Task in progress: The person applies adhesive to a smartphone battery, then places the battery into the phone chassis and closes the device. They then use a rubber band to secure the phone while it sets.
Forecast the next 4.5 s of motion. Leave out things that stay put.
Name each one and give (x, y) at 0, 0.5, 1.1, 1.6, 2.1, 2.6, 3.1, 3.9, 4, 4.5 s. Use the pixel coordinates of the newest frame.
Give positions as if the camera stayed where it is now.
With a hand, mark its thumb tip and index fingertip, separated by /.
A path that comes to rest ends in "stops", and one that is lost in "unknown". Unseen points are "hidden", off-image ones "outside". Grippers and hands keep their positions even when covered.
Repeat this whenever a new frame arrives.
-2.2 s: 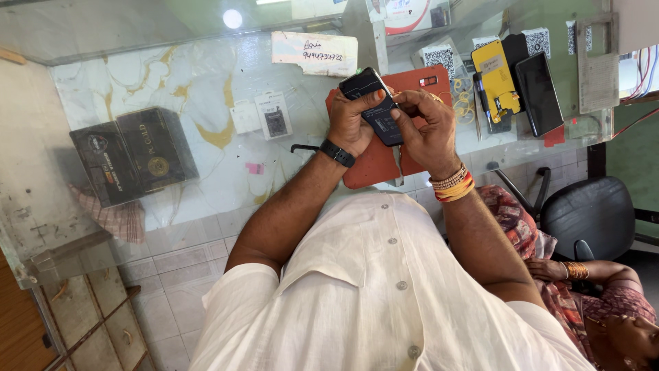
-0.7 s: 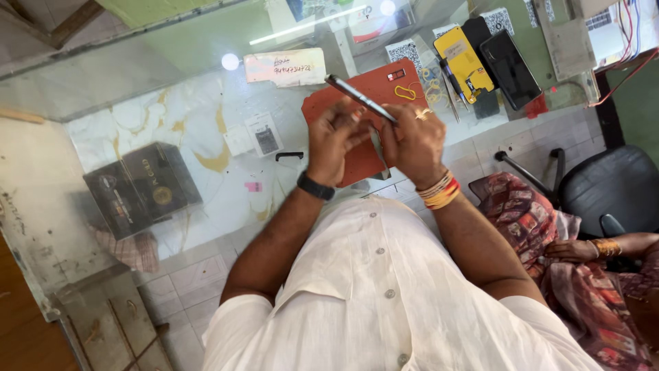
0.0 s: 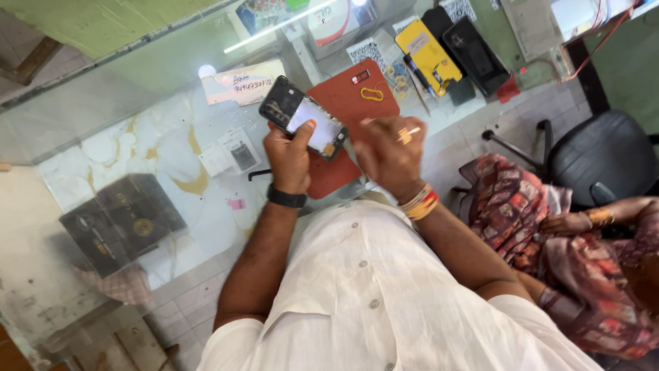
black smartphone: (304, 117) (310, 117) (348, 118) (323, 118) (316, 99) (339, 109) (307, 89) (282, 43) (281, 44) (365, 120)
thin rubber band: hidden hidden (370, 108) (370, 106) (377, 104) (359, 99) (337, 96) (401, 94) (417, 90) (382, 91)
left hand: (312, 122)/(309, 118) (310, 117)/(306, 109) (349, 119)/(351, 108) (325, 119)/(326, 106) (321, 100)/(319, 89) (345, 111)/(340, 97) (312, 88)/(305, 77) (272, 46)/(260, 32) (276, 51)/(262, 36) (366, 130)/(361, 101)
right hand: (357, 142)/(363, 123) (414, 102)/(415, 102) (374, 107)/(378, 105) (422, 72)/(424, 97) (373, 103)/(365, 88) (358, 126)/(340, 74) (352, 116)/(335, 121) (464, 103)/(458, 70) (476, 95)/(433, 61) (373, 122)/(370, 67)

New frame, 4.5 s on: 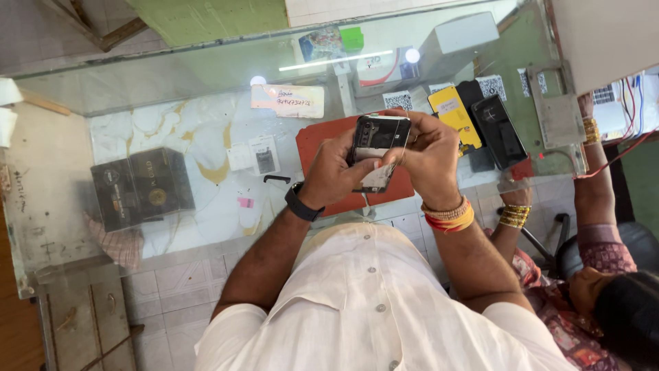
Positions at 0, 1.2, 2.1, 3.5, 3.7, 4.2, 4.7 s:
black smartphone: (377, 153) (357, 175) (366, 172) (338, 138) (349, 144) (369, 157) (362, 148)
thin rubber band: (396, 132) (382, 178) (378, 169) (331, 113) hidden hidden hidden
thin rubber band: hidden hidden hidden (425, 134) (419, 132) (387, 146) (393, 143)
left hand: (376, 161)/(378, 136) (352, 184)/(359, 169) (375, 186)/(372, 183) (340, 132)/(334, 120) (350, 138)/(348, 125) (371, 152)/(376, 141) (362, 141)/(363, 128)
right hand: (382, 155)/(392, 111) (381, 190)/(398, 176) (396, 150)/(379, 132) (428, 143)/(427, 141) (423, 136)/(425, 133) (389, 146)/(391, 150) (438, 132)/(431, 133)

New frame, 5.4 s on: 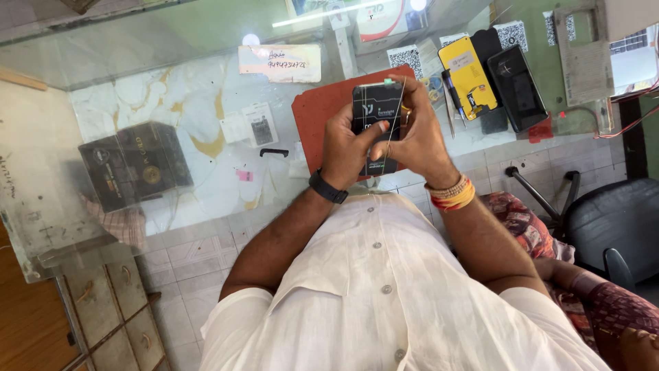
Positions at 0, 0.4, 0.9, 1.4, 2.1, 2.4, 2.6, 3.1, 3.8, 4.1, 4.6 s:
black smartphone: (376, 128) (376, 132) (369, 113) (300, 32) (354, 79) (374, 108) (376, 114) (373, 120) (350, 136) (357, 151) (347, 128)
thin rubber band: (395, 118) (386, 112) (392, 99) (395, 105) (391, 97) (413, 78) (412, 83) (393, 98) hidden hidden hidden
left hand: (385, 122)/(381, 110) (383, 129)/(379, 117) (377, 101)/(374, 92) (279, 11)/(283, 6) (364, 70)/(354, 52) (387, 106)/(380, 84) (388, 113)/(383, 88) (383, 118)/(376, 97) (332, 108)/(320, 90) (352, 153)/(344, 143) (343, 128)/(342, 124)
right hand: (369, 156)/(391, 81) (365, 152)/(376, 74) (396, 126)/(378, 101) (455, 156)/(446, 162) (370, 135)/(378, 54) (384, 111)/(397, 51) (385, 111)/(395, 57) (390, 109)/(386, 88) (376, 155)/(372, 141) (381, 150)/(376, 134) (418, 101)/(421, 98)

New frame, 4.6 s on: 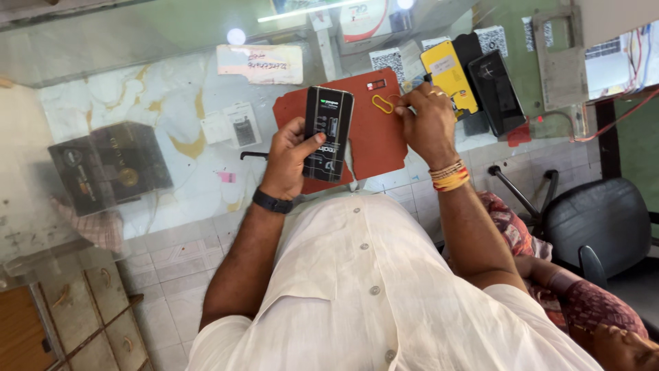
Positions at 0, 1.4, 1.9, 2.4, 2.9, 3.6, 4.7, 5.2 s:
black smartphone: (326, 134) (308, 135) (334, 132) (360, 131) (365, 129) (309, 19) (368, 122) (348, 132)
thin rubber band: (403, 103) (379, 126) (399, 124) (371, 124) (383, 118) (404, 102) (389, 114) hidden
left hand: (322, 134)/(321, 130) (306, 129)/(312, 115) (331, 126)/(330, 119) (360, 129)/(355, 122) (364, 127)/(361, 113) (291, 22)/(289, 6) (367, 134)/(360, 125) (342, 136)/(339, 126)
right hand: (398, 107)/(401, 104) (484, 110)/(471, 137) (386, 137)/(385, 111) (347, 149)/(367, 80) (408, 103)/(355, 82) (453, 124)/(456, 90) (390, 124)/(381, 100) (356, 155)/(371, 108)

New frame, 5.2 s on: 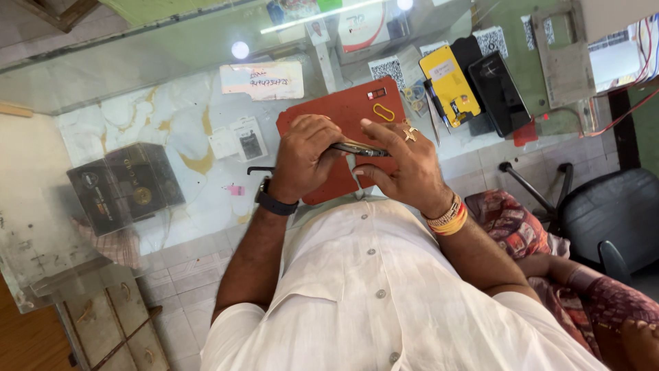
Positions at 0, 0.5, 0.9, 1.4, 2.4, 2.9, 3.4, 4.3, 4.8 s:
black smartphone: (348, 147) (350, 137) (320, 134) (321, 148) (364, 153) (360, 162) (344, 154) (365, 153) (335, 149)
thin rubber band: hidden (413, 120) (413, 120) (413, 120) (398, 146) (377, 140) (384, 147) (390, 133) (393, 125)
left hand: (343, 150)/(339, 141) (341, 146)/(315, 106) (320, 143)/(315, 132) (312, 146)/(314, 138) (358, 146)/(368, 140) (350, 158)/(364, 150) (341, 151)/(349, 139) (359, 161)/(363, 140) (333, 142)/(328, 120)
right hand: (358, 169)/(369, 123) (377, 152)/(376, 144) (360, 176)/(370, 150) (472, 260)/(474, 254) (386, 148)/(387, 140) (376, 139)/(375, 143) (433, 133)/(428, 132) (373, 164)/(374, 155) (481, 117)/(495, 99)

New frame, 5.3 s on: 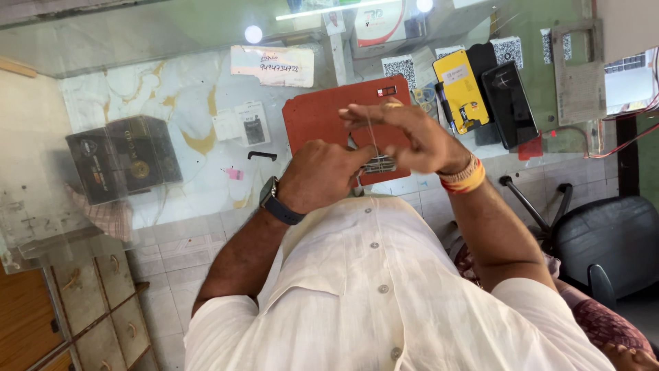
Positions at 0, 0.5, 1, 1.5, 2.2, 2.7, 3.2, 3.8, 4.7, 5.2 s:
black smartphone: (373, 163) (365, 133) (388, 133) (382, 167) (385, 182) (385, 177) (385, 138) (388, 137) (394, 133) (398, 135)
thin rubber band: (372, 134) (409, 112) (414, 122) (395, 165) hidden hidden (398, 125) hidden hidden hidden
left hand: (357, 171)/(370, 153) (365, 130)/(367, 105) (372, 151)/(383, 121) (363, 167)/(366, 161) (360, 176)/(358, 173) (363, 171)/(362, 165) (383, 149)/(371, 138) (382, 149)/(374, 146) (389, 148)/(379, 141) (387, 149)/(384, 140)
right hand: (383, 153)/(359, 108) (481, 131)/(476, 144) (419, 150)/(426, 100) (396, 163)/(399, 159) (396, 161)/(396, 172) (407, 152)/(404, 162) (396, 137)/(401, 133) (393, 139)/(398, 137) (401, 134)/(406, 131) (400, 136)/(408, 136)

